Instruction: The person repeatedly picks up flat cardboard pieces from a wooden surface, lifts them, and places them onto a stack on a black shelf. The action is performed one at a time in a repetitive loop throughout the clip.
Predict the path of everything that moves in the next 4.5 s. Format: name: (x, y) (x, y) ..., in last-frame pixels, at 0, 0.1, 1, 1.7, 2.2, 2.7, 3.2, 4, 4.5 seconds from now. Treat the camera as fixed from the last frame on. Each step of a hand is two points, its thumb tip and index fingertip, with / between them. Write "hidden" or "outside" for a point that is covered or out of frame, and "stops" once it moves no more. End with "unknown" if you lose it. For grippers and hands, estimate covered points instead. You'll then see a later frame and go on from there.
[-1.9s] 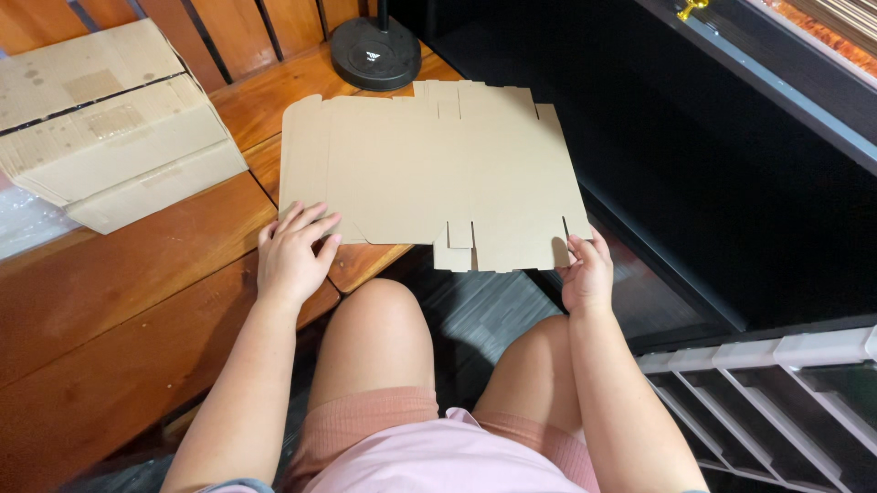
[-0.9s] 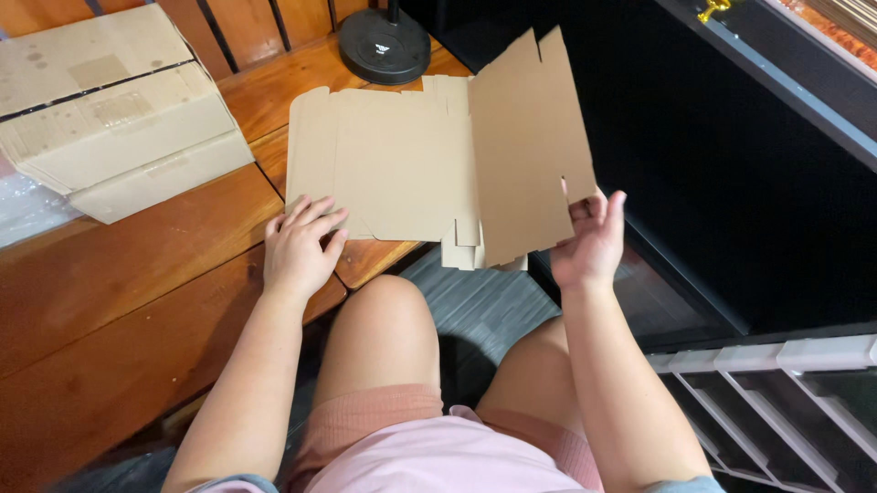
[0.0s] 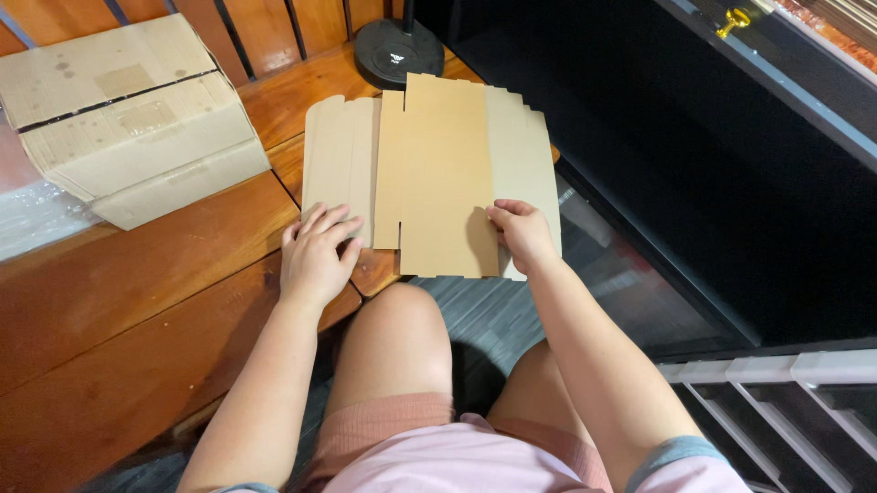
flat die-cut cardboard box blank: (432, 175) (434, 173) (491, 174) (539, 140) (534, 134) (559, 119) outside outside outside
left hand: (359, 240)/(362, 223) (360, 240)/(362, 221) (406, 143)/(399, 141) (443, 130)/(424, 124) (449, 136)/(420, 135) (425, 141)/(393, 150) (554, 58)/(534, 68) outside outside
right hand: (488, 207)/(495, 204) (482, 207)/(485, 206) (548, 236)/(552, 207) (653, 239)/(586, 219) (553, 244)/(580, 212) (556, 235)/(604, 184) (822, 219)/outside outside outside

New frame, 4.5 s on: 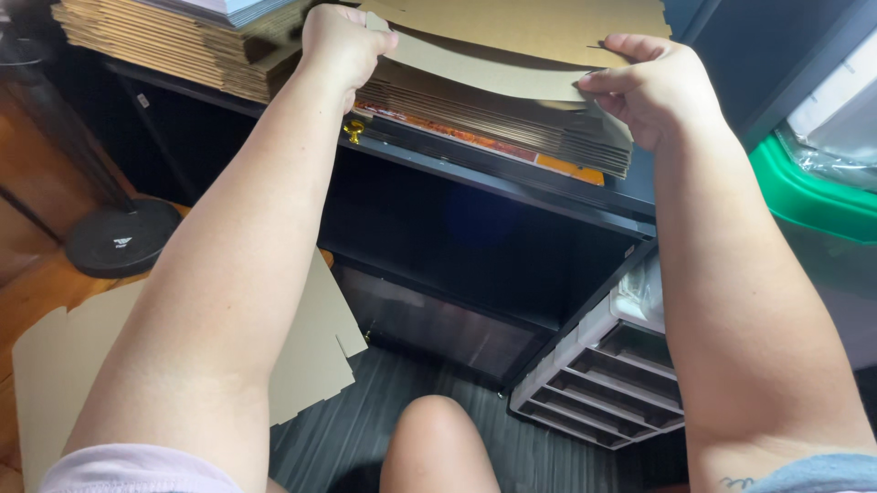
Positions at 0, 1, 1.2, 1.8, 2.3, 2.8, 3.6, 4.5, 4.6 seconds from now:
flat die-cut cardboard box blank: (507, 34) (494, 69) (492, 70) (492, 70) (487, 113) (487, 113) hidden hidden hidden
flat die-cut cardboard box blank: (295, 342) (295, 342) (295, 342) (295, 342) (295, 342) (295, 342) (178, 356) stops
left hand: (396, 41)/(369, 20) (400, 77)/(370, 66) (398, 78)/(370, 91) (396, 72)/(353, 48) (318, 239)/(297, 218) (91, 464)/(63, 460) (65, 484)/(45, 470) (73, 478)/(26, 470) (73, 477)/(26, 470)
right hand: (583, 85)/(605, 41) (572, 119)/(595, 73) (570, 127)/(600, 71) (568, 128)/(599, 79) (441, 216)/(447, 189) (345, 334)/(350, 318) (350, 334)/(362, 322) (357, 335)/(365, 321) (357, 337)/(365, 324)

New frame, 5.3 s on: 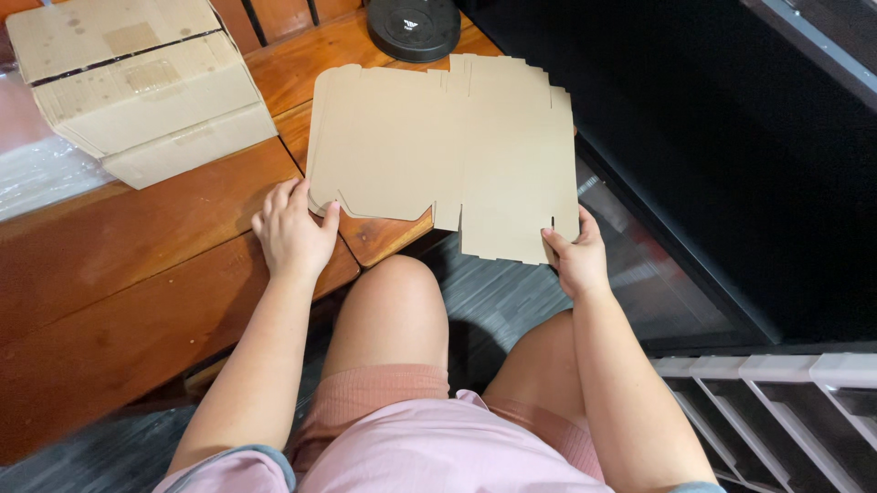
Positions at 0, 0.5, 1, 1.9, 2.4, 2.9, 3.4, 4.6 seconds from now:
flat die-cut cardboard box blank: (445, 151) (444, 152) (444, 150) (445, 149) (451, 149) (462, 145) (509, 143) (561, 148)
left hand: (335, 207)/(307, 185) (337, 210)/(306, 189) (336, 209)/(307, 188) (335, 208)/(308, 185) (337, 209)/(311, 171) (345, 164)/(325, 145) (435, 116)/(439, 98) (527, 151)/(508, 153)
right hand: (544, 225)/(570, 202) (541, 226)/(569, 200) (542, 227)/(569, 200) (543, 227)/(569, 198) (549, 230)/(586, 207) (561, 221)/(597, 211) (561, 225)/(580, 206) (572, 225)/(588, 204)

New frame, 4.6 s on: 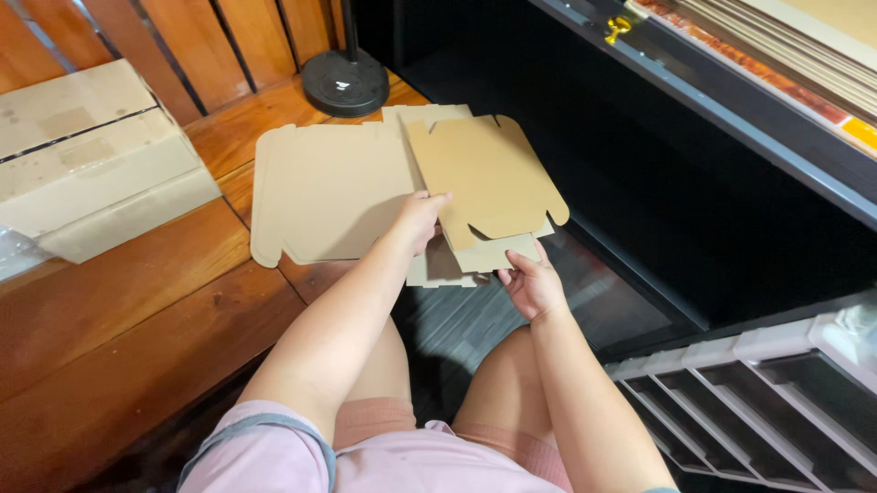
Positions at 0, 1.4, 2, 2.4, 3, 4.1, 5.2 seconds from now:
flat die-cut cardboard box blank: (482, 185) (461, 137) (711, 40) outside outside (824, 4) (845, 29)
left hand: (457, 190)/(443, 193) (349, 161)/(343, 154) (526, 64)/(516, 79) outside outside outside (274, 241)/(260, 230)
right hand: (508, 251)/(520, 231) (554, 244)/(580, 221) outside outside outside outside (510, 240)/(519, 230)

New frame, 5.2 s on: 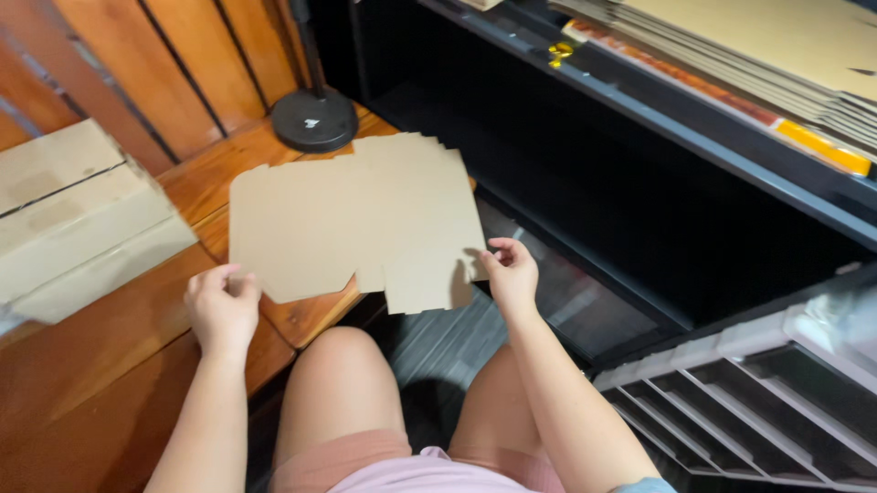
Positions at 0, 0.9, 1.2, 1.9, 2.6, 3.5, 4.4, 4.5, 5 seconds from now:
left hand: (250, 276)/(234, 267) (259, 291)/(243, 278) (262, 290)/(242, 275) (266, 288)/(261, 274) stops
right hand: (481, 255)/(490, 244) (477, 264)/(486, 256) (480, 262)/(489, 254) (502, 252)/(505, 250) (501, 253)/(512, 250) (518, 251)/(521, 248) (410, 236)/(415, 233) (400, 239)/(411, 236) (382, 247)/(400, 237)

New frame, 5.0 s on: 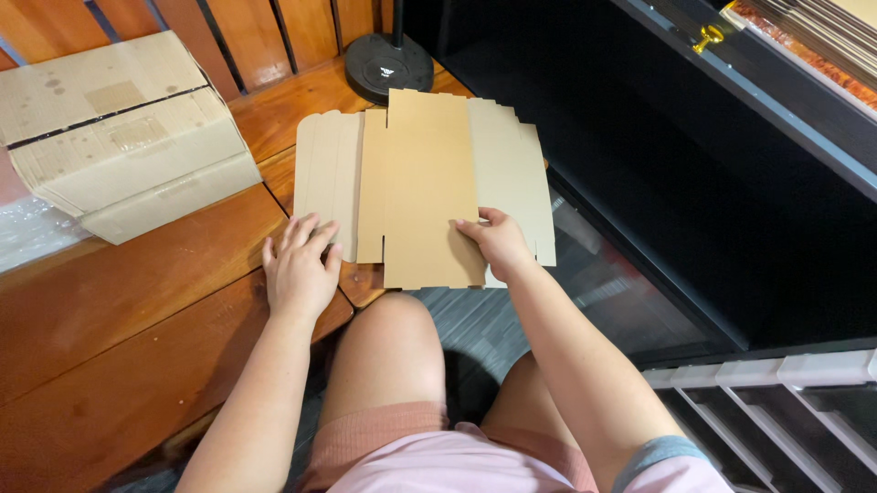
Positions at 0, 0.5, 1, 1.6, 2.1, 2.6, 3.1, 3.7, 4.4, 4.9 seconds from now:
flat die-cut cardboard box blank: (418, 192) (435, 179) (465, 189) (477, 104) (483, 91) (587, 76) outside outside outside outside
left hand: (338, 244)/(336, 228) (345, 223)/(328, 202) (401, 162)/(387, 151) (423, 124)/(397, 118) (441, 131)/(420, 134) (416, 141)/(347, 101) (754, 24)/outside outside outside outside
right hand: (456, 221)/(471, 212) (480, 230)/(488, 204) (535, 239)/(535, 211) (582, 237)/(575, 232) (521, 213)/(559, 172) (654, 214)/(721, 148) outside outside outside outside

